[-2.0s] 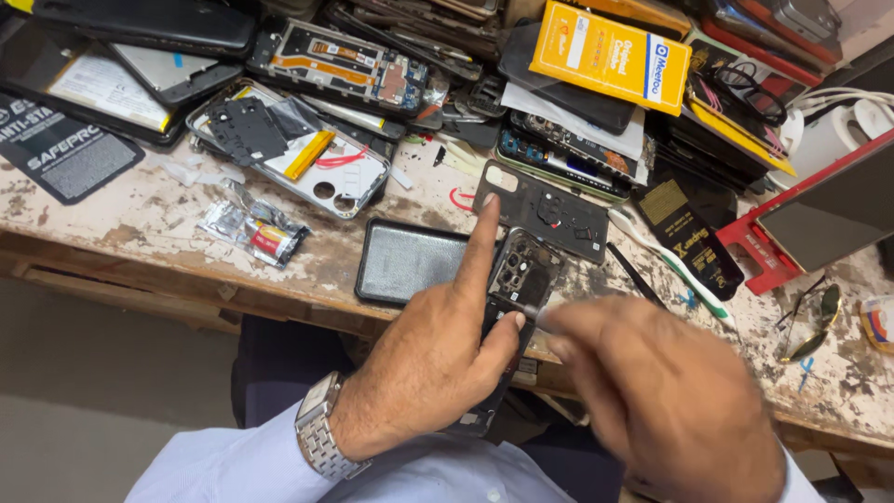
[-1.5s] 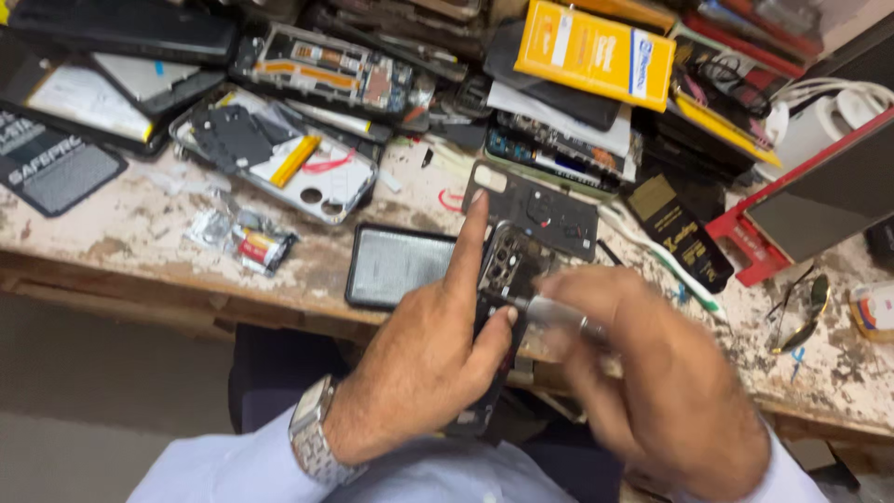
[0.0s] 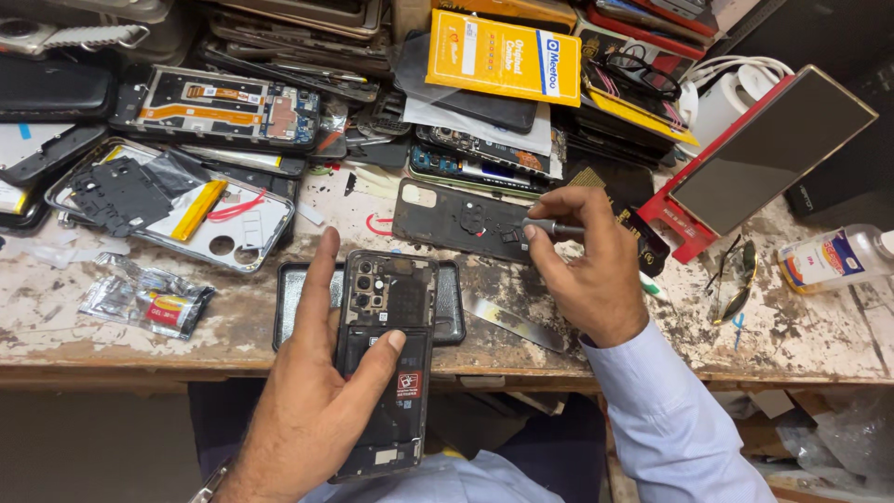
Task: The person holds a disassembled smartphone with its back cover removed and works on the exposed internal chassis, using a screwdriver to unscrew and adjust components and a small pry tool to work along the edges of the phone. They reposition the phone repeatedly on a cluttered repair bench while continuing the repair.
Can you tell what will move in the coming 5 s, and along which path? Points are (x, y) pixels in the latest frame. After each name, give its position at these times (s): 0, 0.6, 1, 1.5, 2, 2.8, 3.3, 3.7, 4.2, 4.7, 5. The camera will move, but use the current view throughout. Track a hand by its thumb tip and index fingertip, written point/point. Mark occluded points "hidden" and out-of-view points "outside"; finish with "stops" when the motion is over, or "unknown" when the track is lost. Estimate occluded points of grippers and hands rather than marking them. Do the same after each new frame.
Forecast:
silver precision screwdriver: (553, 229) (561, 225) (513, 314) (498, 326) (524, 316) (501, 288) (502, 287) (537, 279) (538, 264) (509, 285) (503, 282)
left hand: (393, 340)/(324, 233) (399, 329)/(368, 237) (439, 307)/(447, 280) (429, 305)/(441, 295) (423, 309)/(439, 295) (442, 360)/(450, 355) (441, 359)/(452, 352) (438, 360)/(454, 351) (446, 366)/(460, 360) stops
right hand: (531, 229)/(552, 204) (546, 228)/(572, 202) (514, 341)/(547, 320) (502, 350)/(539, 330) (530, 338)/(581, 315) (503, 307)/(530, 281) (506, 302)/(530, 278) (530, 294)/(573, 270) (541, 274)/(586, 247) (509, 303)/(531, 290) (501, 300)/(500, 257)

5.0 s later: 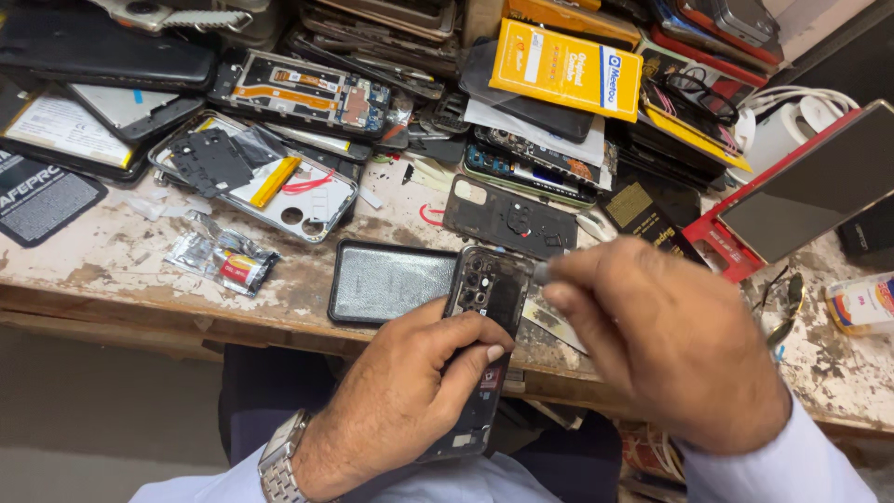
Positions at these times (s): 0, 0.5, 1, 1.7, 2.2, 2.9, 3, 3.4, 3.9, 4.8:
silver precision screwdriver: (556, 275) (542, 266) (532, 251) (540, 248) (534, 256) (528, 256) (530, 246) (532, 255) (542, 252) (592, 337)
left hand: (491, 353)/(501, 349) (486, 343)/(499, 336) (481, 340)/(493, 334) (486, 334)/(498, 328) (487, 340)/(499, 334) (489, 345)/(501, 340) (486, 344)/(499, 338) (489, 348)/(500, 343) (493, 345)/(503, 343) (472, 314)/(494, 317)
right hand: (551, 292)/(557, 250) (559, 301)/(548, 262) (540, 265)/(540, 236) (550, 271)/(541, 244) (540, 290)/(533, 245) (514, 257)/(516, 228) (520, 229)/(535, 209) (514, 274)/(516, 230) (529, 271)/(528, 228) (595, 344)/(622, 317)

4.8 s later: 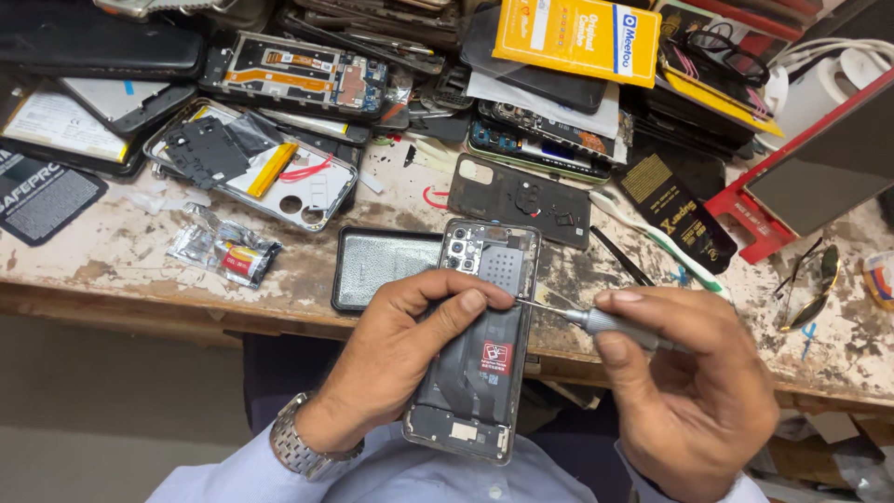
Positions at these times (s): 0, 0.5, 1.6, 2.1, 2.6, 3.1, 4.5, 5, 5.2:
silver precision screwdriver: (603, 323) (570, 331) (567, 348) (560, 345) (567, 343) (568, 341) (576, 297) (576, 319) (583, 294)
left hand: (478, 300)/(502, 302) (478, 310)/(504, 310) (487, 322)/(504, 316) (483, 322)/(500, 315) (487, 323)/(506, 306) (485, 319)/(504, 310) (446, 289)/(474, 310) (451, 286)/(458, 327) (465, 292)/(490, 309)
right hand: (606, 330)/(636, 301) (564, 341)/(592, 314) (563, 359)/(589, 334) (556, 358)/(582, 334) (566, 356)/(593, 331) (567, 352)/(594, 329) (580, 305)/(609, 281) (582, 323)/(620, 304) (588, 302)/(621, 278)

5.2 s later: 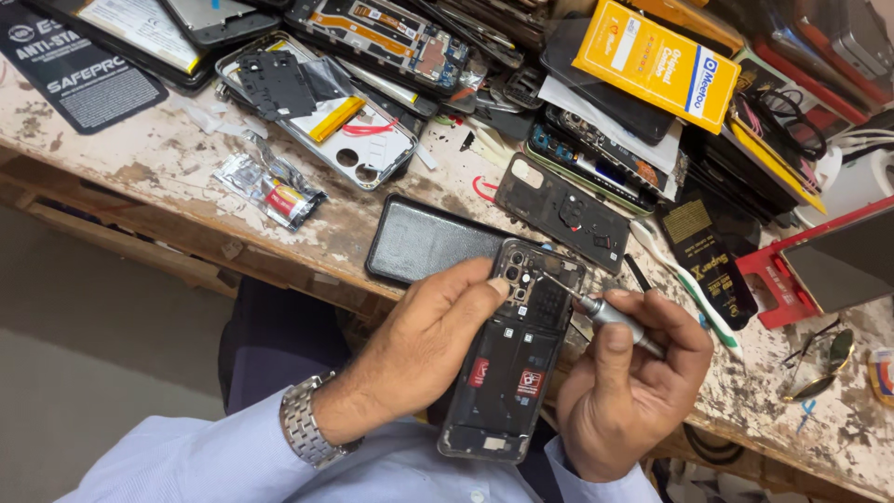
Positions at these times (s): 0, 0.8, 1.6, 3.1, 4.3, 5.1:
silver precision screwdriver: (612, 317) (587, 341) (561, 338) (588, 347) (585, 338) (585, 335)
left hand: (500, 286)/(518, 310) (506, 308)/(514, 297) (507, 312)/(510, 303) (518, 318)/(521, 305) (531, 311)/(527, 302) (530, 312)/(522, 306)
right hand: (616, 326)/(654, 310) (579, 343)/(615, 323) (557, 349)/(585, 336) (592, 368)/(598, 322) (593, 349)/(602, 318) (574, 336)/(605, 315)

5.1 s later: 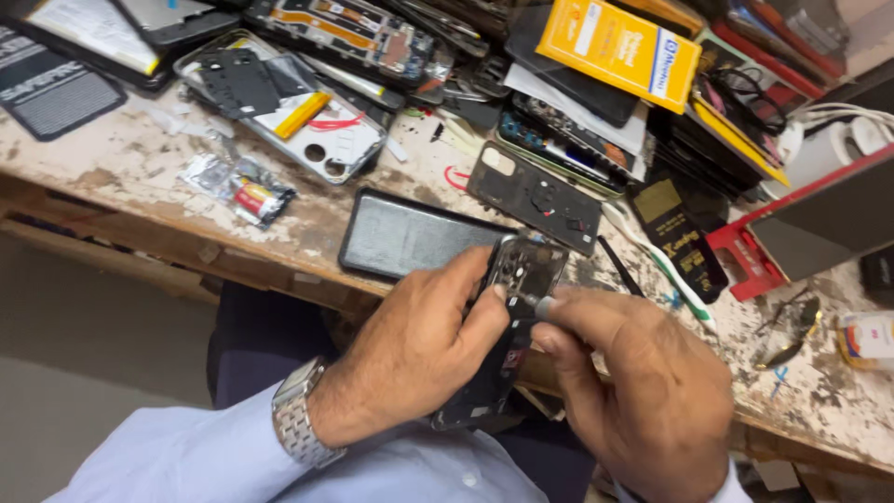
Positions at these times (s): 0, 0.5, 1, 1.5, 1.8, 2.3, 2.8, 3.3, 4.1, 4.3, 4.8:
silver precision screwdriver: (550, 309) (564, 313) (560, 310) (568, 305) (573, 325) (581, 355) (587, 381) (577, 379) hidden hidden hidden
left hand: (500, 292)/(494, 287) (496, 293)/(495, 285) (494, 294)/(490, 288) (499, 286)/(500, 277) (503, 284)/(503, 285) (548, 264)/(565, 227) (572, 239)/(597, 191) (552, 224)/(572, 203) (546, 222)/(572, 209) (545, 224)/(572, 211) (556, 223)/(566, 213)
right hand: (542, 311)/(567, 288) (546, 319)/(583, 280) (551, 326)/(570, 295) (546, 311)/(584, 279) (699, 317)/(721, 308) (515, 373)/(588, 273) (574, 414)/(553, 305) (566, 412)/(546, 305) (590, 404)/(536, 305) (584, 409)/(534, 307) (573, 402)/(541, 303)

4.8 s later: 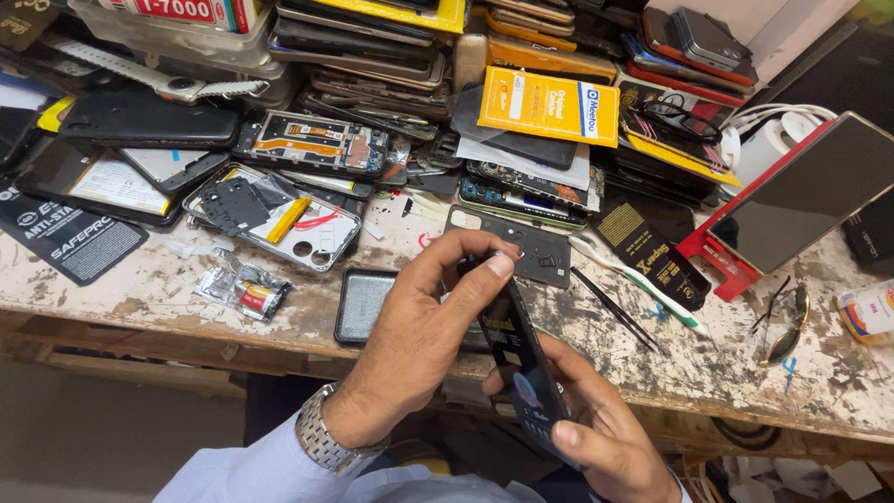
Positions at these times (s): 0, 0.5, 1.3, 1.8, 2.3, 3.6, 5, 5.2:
silver precision screwdriver: hidden hidden hidden hidden hidden (542, 412) (642, 285) (625, 261)
left hand: (502, 270)/(514, 258) (511, 297)/(518, 272) (503, 311)/(505, 280) (493, 308)/(494, 291) (482, 300)/(491, 257) (432, 282)/(429, 263) (435, 286)/(417, 234) (453, 290)/(435, 247)
right hand: (564, 428)/(527, 340) (611, 413)/(503, 362) (624, 432)/(491, 397) (619, 427)/(495, 399) (616, 403)/(492, 386) (497, 380)/(513, 335) (641, 289)/(676, 257) (610, 268)/(652, 236)

